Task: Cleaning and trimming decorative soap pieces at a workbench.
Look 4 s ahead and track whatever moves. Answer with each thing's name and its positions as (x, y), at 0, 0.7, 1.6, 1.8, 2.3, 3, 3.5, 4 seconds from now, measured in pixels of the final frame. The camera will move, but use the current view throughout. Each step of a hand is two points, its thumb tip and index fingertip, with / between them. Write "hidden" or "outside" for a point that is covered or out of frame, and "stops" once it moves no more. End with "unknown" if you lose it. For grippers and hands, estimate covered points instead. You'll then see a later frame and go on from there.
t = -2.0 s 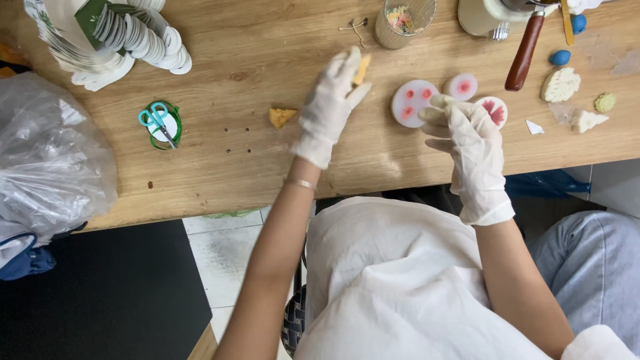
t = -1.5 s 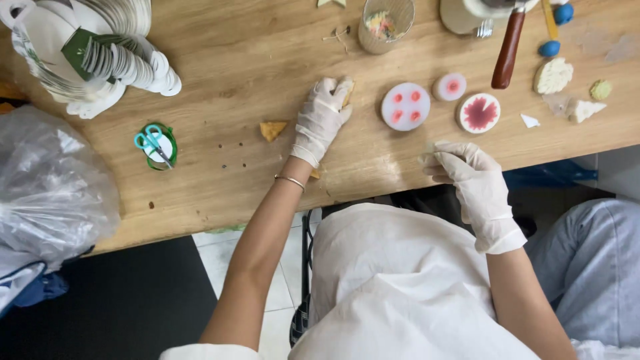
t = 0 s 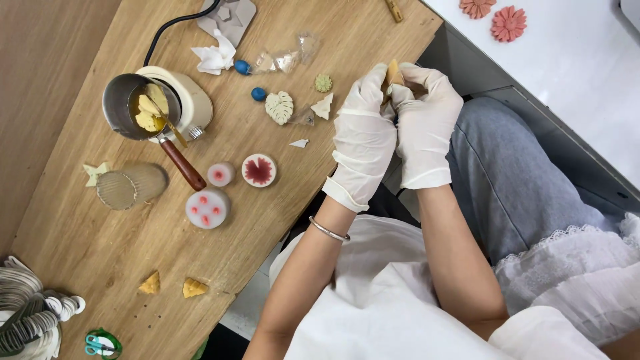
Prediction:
orange tree-shaped soap piece: (394, 75) (394, 80) (424, 60) (422, 53) (419, 45) (398, 40) (372, 54) (365, 48)
left hand: (387, 105)/(385, 65) (373, 92)/(382, 90) (373, 155)/(392, 160) (376, 151)/(393, 156) (375, 151)/(393, 156) (375, 151)/(393, 155) (373, 149)/(391, 153) (368, 121)/(367, 118)
right hand: (394, 86)/(403, 70) (382, 105)/(393, 61) (415, 60)/(434, 31) (409, 58)/(428, 29) (402, 60)/(432, 27) (396, 58)/(410, 20) (380, 69)/(381, 42) (374, 58)/(388, 35)

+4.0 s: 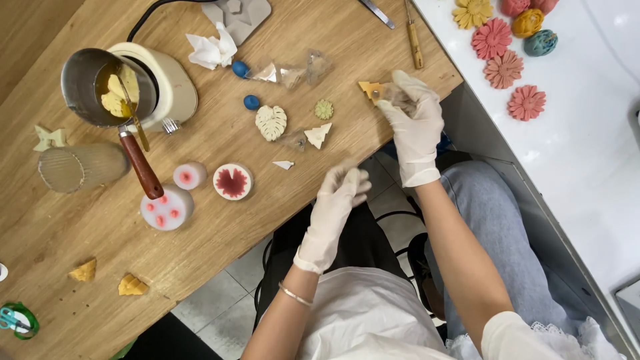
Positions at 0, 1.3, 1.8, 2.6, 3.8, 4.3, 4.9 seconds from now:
orange tree-shaped soap piece: (371, 91) (388, 242) (372, 290) (354, 259) (396, 244) (377, 216) (371, 217)
left hand: (355, 171)/(357, 163) (355, 268)/(396, 181) (365, 256)/(393, 223) (365, 219)/(381, 240) (360, 198)/(419, 207) (395, 228)/(400, 190) (385, 222)/(393, 206)
right hand: (379, 103)/(398, 84) (401, 146)/(403, 131) (374, 304)/(395, 286) (369, 257)/(384, 261) (579, 237)/(560, 232) (574, 222)/(554, 217) (577, 257)/(553, 249)

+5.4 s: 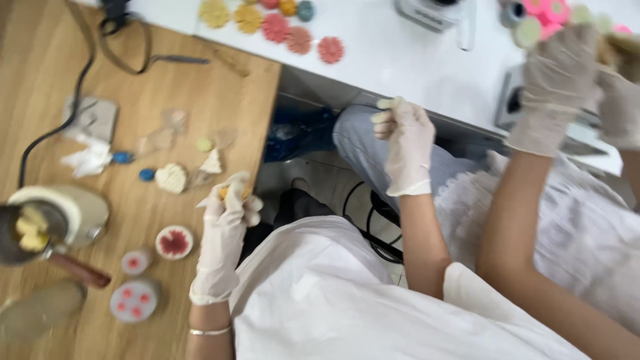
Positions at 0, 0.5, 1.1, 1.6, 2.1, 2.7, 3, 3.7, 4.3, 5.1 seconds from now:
orange tree-shaped soap piece: (229, 194) (197, 271) (119, 307) (117, 310) (111, 303) (75, 342) stops
left hand: (236, 184)/(248, 180) (160, 289)/(187, 253) (103, 324)/(119, 305) (96, 327)/(113, 309) (92, 319)/(98, 307) outside outside (164, 335)/(149, 339) (183, 312)/(157, 314) (120, 355)/(117, 337)
right hand: (399, 96)/(390, 103) (311, 61)/(305, 68) (290, 119)/(285, 124) (228, 181)/(235, 182) (242, 189)/(245, 189) (243, 183)/(244, 181) (203, 223)/(210, 225) (171, 325)/(176, 308) (152, 315)/(161, 309) (102, 353)/(106, 338)

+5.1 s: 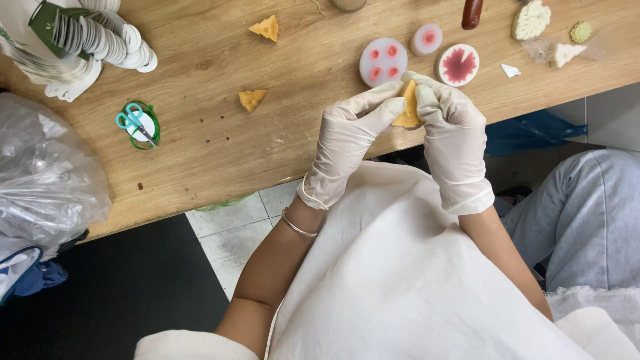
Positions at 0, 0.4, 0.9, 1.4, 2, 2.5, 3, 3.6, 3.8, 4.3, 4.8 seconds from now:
orange tree-shaped soap piece: (408, 107) (476, 94) (507, 89) (569, 75) (627, 48) outside outside (603, 43) (610, 40) (601, 53) (606, 60)
left hand: (398, 105)/(398, 88) (447, 94)/(447, 69) (482, 91)/(473, 77) (500, 70)/(510, 51) (563, 85)/(576, 17) (579, 86)/(622, 38) (587, 85)/(620, 46) (562, 76)/(552, 23) (563, 80)/(547, 25) (558, 80)/(546, 54) (566, 85)/(548, 65)
right hand: (420, 91)/(413, 82) (525, 62)/(480, 66) (514, 79)/(488, 90) (547, 86)/(583, 45) (580, 70)/(602, 24) (613, 59)/outside (634, 62)/outside (569, 70)/(583, 28) (570, 64)/(576, 42) (570, 76)/(572, 67) (577, 76)/(582, 77)

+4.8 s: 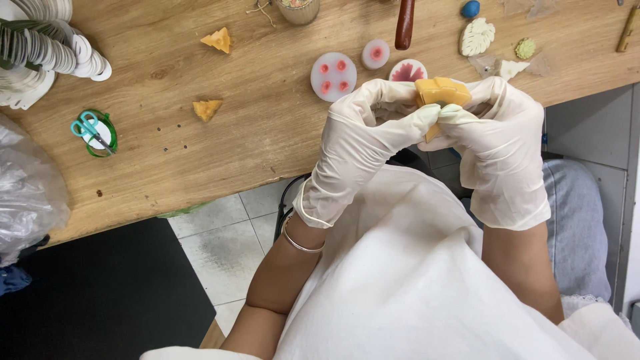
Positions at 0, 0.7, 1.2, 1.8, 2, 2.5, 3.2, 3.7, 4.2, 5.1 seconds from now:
orange tree-shaped soap piece: (442, 95) (453, 119) (446, 76) (434, 96) (434, 96) (430, 95) (435, 96) (437, 99) (431, 105) (316, 116)
left hand: (430, 114)/(422, 92) (455, 136)/(469, 65) (411, 83)/(424, 63) (419, 92)/(424, 75) (427, 102)/(426, 88) (428, 103)/(412, 77) (435, 109)/(415, 86) (440, 118)/(418, 86) (416, 107)/(416, 92) (318, 127)/(309, 103)
right hand: (445, 104)/(453, 104) (478, 92)/(440, 91) (479, 80)/(459, 75) (463, 80)/(437, 85) (452, 86)/(428, 92) (449, 84)/(426, 97) (457, 84)/(445, 113) (452, 89)/(438, 100) (470, 83)/(433, 89) (312, 136)/(315, 108)

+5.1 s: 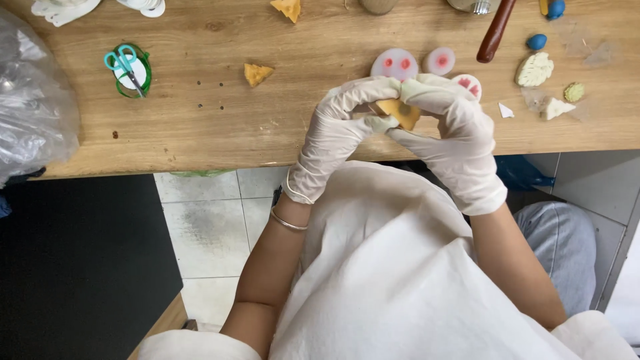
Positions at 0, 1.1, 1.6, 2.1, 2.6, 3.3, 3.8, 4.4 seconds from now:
orange tree-shaped soap piece: (400, 112) (336, 103) (364, 118) (402, 130) (448, 152) (477, 174) (615, 224) (406, 134)
orange tree-shaped soap piece: hidden hidden hidden hidden outside outside outside (482, 136)
left hand: (394, 123)/(394, 96) (320, 127)/(318, 109) (356, 137)/(361, 108) (398, 149)/(403, 120) (450, 178)/(457, 138) (485, 187)/(474, 166) (620, 216)/(622, 194) (453, 139)/(461, 117)
right hand: (390, 131)/(410, 104) (327, 126)/(338, 83) (358, 129)/(361, 105) (397, 143)/(419, 117) (429, 160)/(454, 131) (637, 94)/outside outside (459, 157)/(497, 119)

